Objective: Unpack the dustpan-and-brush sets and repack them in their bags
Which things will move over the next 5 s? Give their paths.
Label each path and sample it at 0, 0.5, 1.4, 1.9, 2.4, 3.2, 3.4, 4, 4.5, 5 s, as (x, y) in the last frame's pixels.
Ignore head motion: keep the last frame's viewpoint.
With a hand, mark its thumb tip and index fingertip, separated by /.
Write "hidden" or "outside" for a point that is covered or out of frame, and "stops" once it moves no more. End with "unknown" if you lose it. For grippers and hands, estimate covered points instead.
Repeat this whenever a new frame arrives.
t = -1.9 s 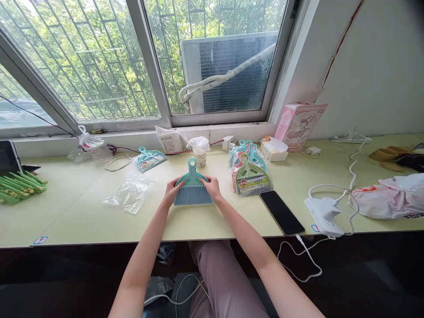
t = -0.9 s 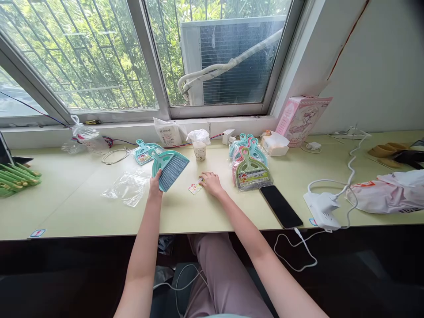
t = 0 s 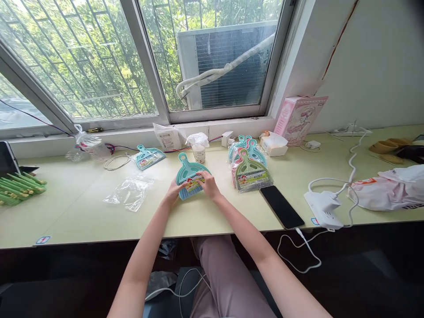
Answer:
teal dustpan-and-brush set: (191, 175) (187, 173) (191, 178) (187, 187) (191, 173) (194, 167) (195, 167) (196, 169) (198, 173) (197, 173)
colorful paper label card: (192, 184) (193, 178) (194, 181) (192, 188) (195, 178) (199, 175) (200, 175) (201, 176) stops
clear plastic bag: (129, 193) (129, 193) (151, 184) (163, 170) (173, 166) (187, 162) (184, 161) (190, 165) (191, 170) (191, 172)
left hand: (188, 182)/(188, 173) (186, 181)/(182, 171) (167, 180)/(167, 182) (169, 177)/(170, 173) (176, 177)/(161, 167) (190, 182)/(186, 171) (191, 180)/(177, 166) (191, 183)/(196, 181) (195, 185)/(198, 187) (194, 186)/(195, 188)
right hand: (198, 179)/(194, 173) (197, 176)/(201, 171) (196, 180)/(198, 179) (193, 187)/(194, 184) (196, 179)/(197, 177) (200, 176)/(203, 174) (201, 176)/(204, 173) (203, 177)/(204, 176) (208, 172)/(208, 174) (202, 174)/(204, 174)

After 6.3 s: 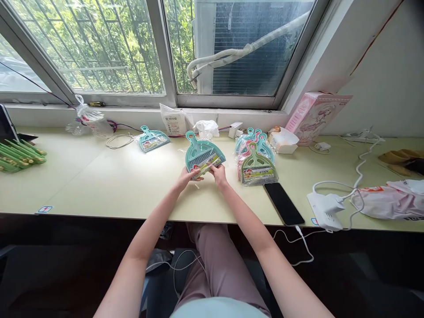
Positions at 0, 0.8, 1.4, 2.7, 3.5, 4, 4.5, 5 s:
teal dustpan-and-brush set: (203, 154) (188, 152) (196, 159) (199, 158) (196, 163) (223, 166) stops
colorful paper label card: (206, 165) (188, 162) (197, 167) (199, 167) (195, 172) (224, 173) stops
clear plastic bag: (201, 158) (187, 155) (196, 161) (199, 161) (196, 165) (224, 168) stops
left hand: (202, 170)/(202, 167) (181, 168)/(180, 164) (191, 176)/(190, 170) (193, 175)/(186, 156) (187, 170)/(185, 168) (208, 171)/(208, 168) (203, 162)/(203, 162) (147, 154)/(140, 149)

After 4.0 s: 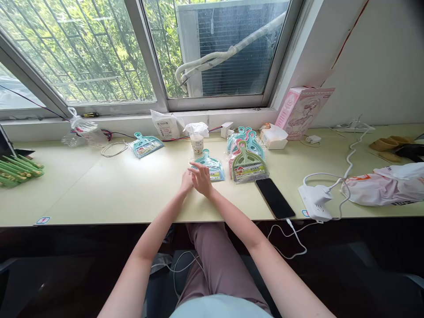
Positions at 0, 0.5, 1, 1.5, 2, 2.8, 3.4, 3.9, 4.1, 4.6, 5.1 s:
teal dustpan-and-brush set: (146, 145) (146, 145) (146, 145) (144, 145) (160, 165) (171, 166) (179, 169) (173, 166) (174, 165) (180, 169) (180, 172)
colorful paper label card: (148, 148) (148, 148) (148, 148) (146, 149) (160, 171) (174, 175) (179, 178) (177, 174) (178, 172) (184, 177) (187, 176)
clear plastic bag: (146, 147) (146, 147) (146, 147) (144, 146) (161, 167) (172, 169) (180, 171) (174, 169) (175, 168) (179, 167) (118, 173)
left hand: (200, 173)/(200, 169) (195, 164)/(196, 164) (141, 160)/(134, 156) (140, 157)/(139, 159) (149, 176)/(149, 170) (164, 164)/(170, 165) (172, 168)/(176, 169) (160, 165)/(166, 164) (162, 165)/(168, 164) (159, 164)/(169, 163) (121, 181)/(114, 183)
right hand: (194, 174)/(188, 168) (200, 172)/(191, 167) (193, 182)/(189, 188) (192, 181)/(187, 186) (187, 180)/(181, 178) (185, 178)/(183, 172) (182, 182)/(183, 184) (181, 179)/(183, 181) (186, 172)/(188, 174) (187, 172)/(193, 171) (191, 170)/(196, 168)

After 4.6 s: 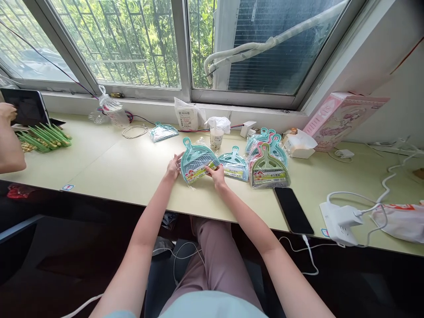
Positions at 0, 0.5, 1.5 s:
teal dustpan-and-brush set: (197, 161) (198, 164) (169, 147)
colorful paper label card: (201, 170) (204, 169) (194, 186)
clear plastic bag: (195, 159) (137, 155) (136, 162)
left hand: (177, 152)/(185, 153) (139, 163)/(132, 163) (159, 154)/(161, 152)
right hand: (204, 166)/(209, 165) (208, 164)/(213, 162) (201, 176)/(194, 164)

